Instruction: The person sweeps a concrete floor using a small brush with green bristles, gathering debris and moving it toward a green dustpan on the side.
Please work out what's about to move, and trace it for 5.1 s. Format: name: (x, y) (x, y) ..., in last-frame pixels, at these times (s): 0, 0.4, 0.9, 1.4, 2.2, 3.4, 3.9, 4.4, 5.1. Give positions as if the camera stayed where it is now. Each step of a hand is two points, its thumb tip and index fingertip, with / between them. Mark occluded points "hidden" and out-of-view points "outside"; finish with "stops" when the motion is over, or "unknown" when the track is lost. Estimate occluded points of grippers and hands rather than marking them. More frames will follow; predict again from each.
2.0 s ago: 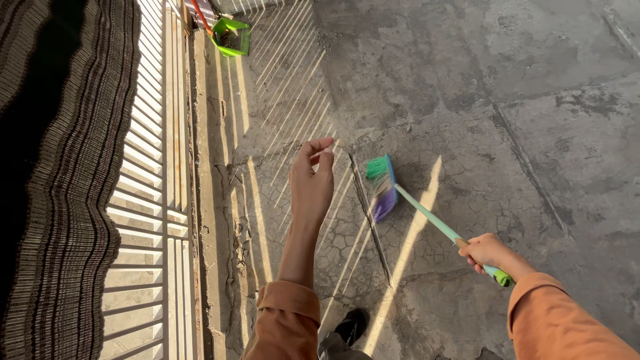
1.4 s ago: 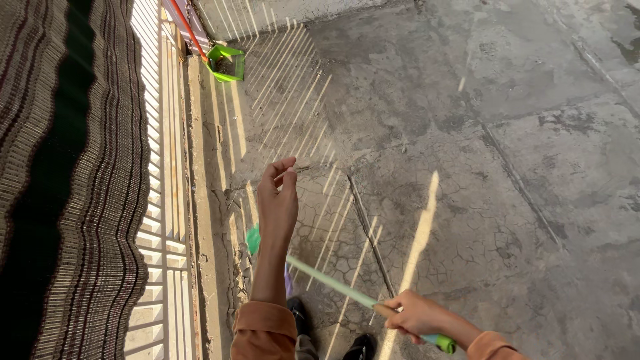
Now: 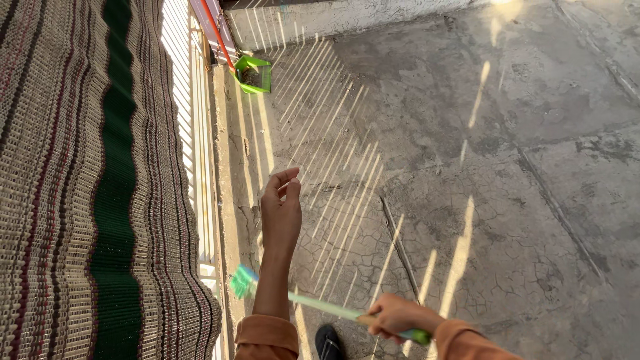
small broom with mint-green handle and green and purple bristles: (312, 303) (357, 242) (394, 206) (284, 277) (401, 154) (395, 158) (307, 173) (311, 166) (314, 144)
left hand: (294, 181)/(298, 172) (287, 174)/(290, 165) (267, 172)/(271, 163) (253, 163)/(257, 154) (277, 108)/(279, 103) (281, 93)/(283, 89) (275, 67)/(280, 64) (257, 60)/(262, 59) (236, 56)/(242, 55)
right hand: (371, 328)/(367, 324) (404, 276)/(406, 282) (417, 261)/(420, 258) (338, 293)/(338, 297) (421, 199)/(424, 203) (418, 195)/(421, 202) (358, 203)/(357, 202) (348, 189)/(348, 193) (356, 180)/(356, 183)

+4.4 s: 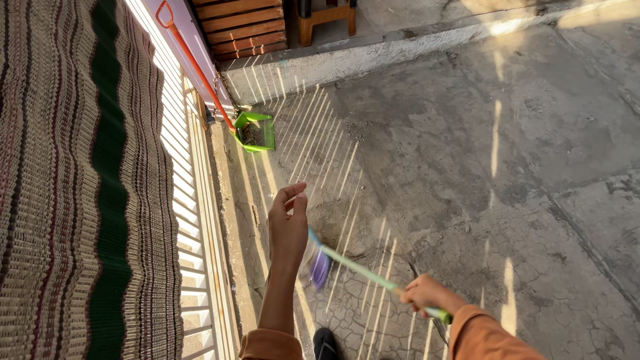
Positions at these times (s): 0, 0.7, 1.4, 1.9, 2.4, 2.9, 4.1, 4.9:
small broom with mint-green handle and green and purple bristles: (352, 265) (354, 242) (346, 209) (372, 186) (302, 236) (389, 161) (361, 155) (275, 200)
left hand: (302, 194)/(305, 185) (270, 182)/(275, 174) (264, 167)/(267, 160) (284, 134)/(287, 128) (285, 116)/(286, 111) (283, 73)/(285, 70) (245, 63)/(251, 60) (277, 67)/(283, 65)
right hand: (403, 298)/(401, 299) (417, 297)/(414, 295) (386, 240)/(387, 244) (419, 235)/(419, 229) (352, 247)/(350, 250) (419, 197)/(419, 199) (375, 196)/(379, 200) (307, 222)/(306, 222)

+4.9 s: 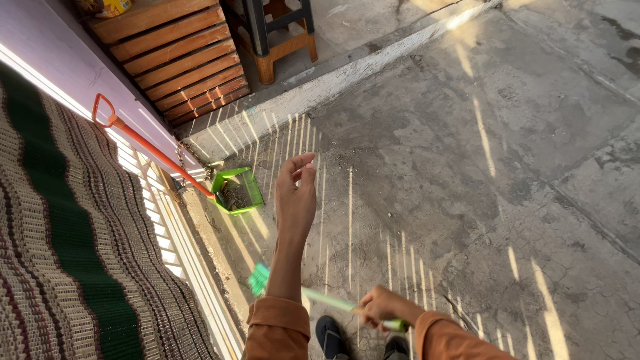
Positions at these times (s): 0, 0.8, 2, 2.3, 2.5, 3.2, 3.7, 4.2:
small broom with mint-green handle and green and purple bristles: (315, 295) (387, 247) (412, 225) (354, 284) (389, 262) (427, 238) (429, 250) (460, 256)
left hand: (310, 167)/(313, 159) (331, 166)/(333, 158) (367, 151)/(369, 146) (374, 155)/(375, 150) (376, 159)/(377, 154) (400, 156)/(403, 151) (398, 134)/(402, 133) (431, 130)/(437, 126)
right hand: (365, 317)/(361, 312) (453, 301)/(444, 289) (472, 275)/(460, 259) (421, 306)/(409, 297) (444, 288)/(435, 284) (496, 308)/(499, 311) (466, 300)/(474, 311) (496, 350)/outside

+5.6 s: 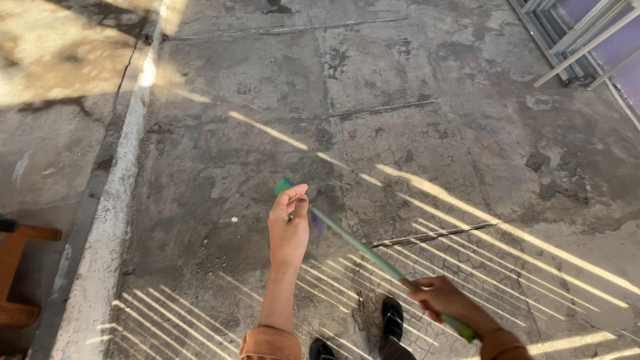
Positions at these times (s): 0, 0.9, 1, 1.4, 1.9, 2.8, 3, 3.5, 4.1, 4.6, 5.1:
small broom with mint-green handle and green and purple bristles: (355, 243) (448, 220) (415, 220) (370, 226) (515, 202) (361, 225) (407, 183) (473, 175) (313, 214) (405, 165) (346, 170)
left hand: (304, 199)/(305, 188) (352, 180)/(349, 171) (354, 178)/(352, 169) (367, 173)/(365, 164) (374, 170)/(371, 161) (347, 175)/(343, 168) (338, 171)/(334, 164) (318, 160)/(315, 152) (285, 141)/(284, 135) (271, 129)/(271, 124) (253, 131)/(253, 126)
right hand: (410, 293)/(407, 294) (450, 261)/(455, 262) (426, 265)/(429, 266) (425, 260)/(421, 263) (539, 248)/(544, 257) (424, 255)/(418, 257) (479, 229)/(473, 227) (481, 210)/(485, 218) (356, 231)/(356, 235) (446, 203)/(450, 206) (366, 207)/(370, 215)

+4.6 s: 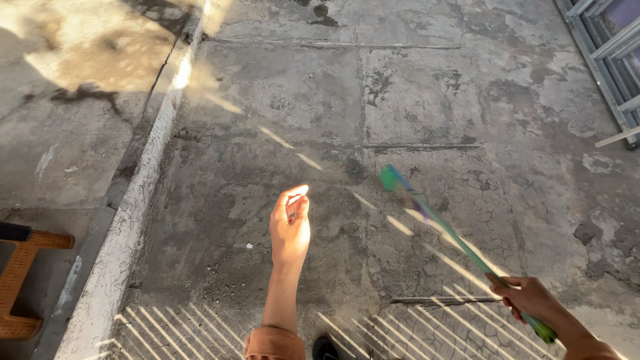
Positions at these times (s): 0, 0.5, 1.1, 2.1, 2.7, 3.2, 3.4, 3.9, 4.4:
small broom with mint-green handle and green and purple bristles: (445, 228) (377, 222) (347, 228) (364, 178) (358, 184) (416, 130) (375, 150) (324, 199) (376, 117)
left hand: (304, 198)/(304, 189) (282, 197)/(283, 188) (280, 190)/(280, 182) (288, 158)/(289, 155) (297, 136)/(298, 135) (299, 135)/(297, 133) (295, 137)/(292, 136) (281, 123)/(280, 122) (254, 123)/(253, 123)
right hand: (490, 287)/(493, 288) (395, 272)/(397, 280) (415, 275)/(413, 267) (400, 215)/(399, 218) (435, 197)/(428, 196) (434, 165)/(439, 170) (402, 188)/(404, 189) (386, 201)/(375, 201) (410, 145)/(412, 147)

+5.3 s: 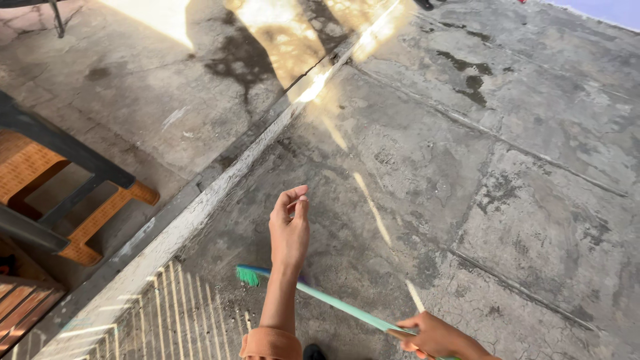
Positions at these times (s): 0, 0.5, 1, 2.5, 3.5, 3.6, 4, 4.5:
small broom with mint-green handle and green and purple bristles: (325, 298) (433, 199) (423, 170) (351, 181) (416, 105) (417, 103) (355, 135) (336, 144)
left hand: (301, 198)/(305, 191) (315, 173)/(318, 169) (329, 149)/(329, 147) (308, 143)/(306, 141) (319, 83)/(319, 85) (313, 82)/(313, 86) (301, 84)/(303, 85) (291, 86)/(293, 86)
right hand: (403, 348)/(394, 335) (478, 256)/(477, 250) (439, 201)/(438, 203) (390, 219)/(388, 215) (438, 132)/(440, 135) (431, 128)/(433, 131) (390, 163)/(390, 163) (398, 153)/(389, 149)

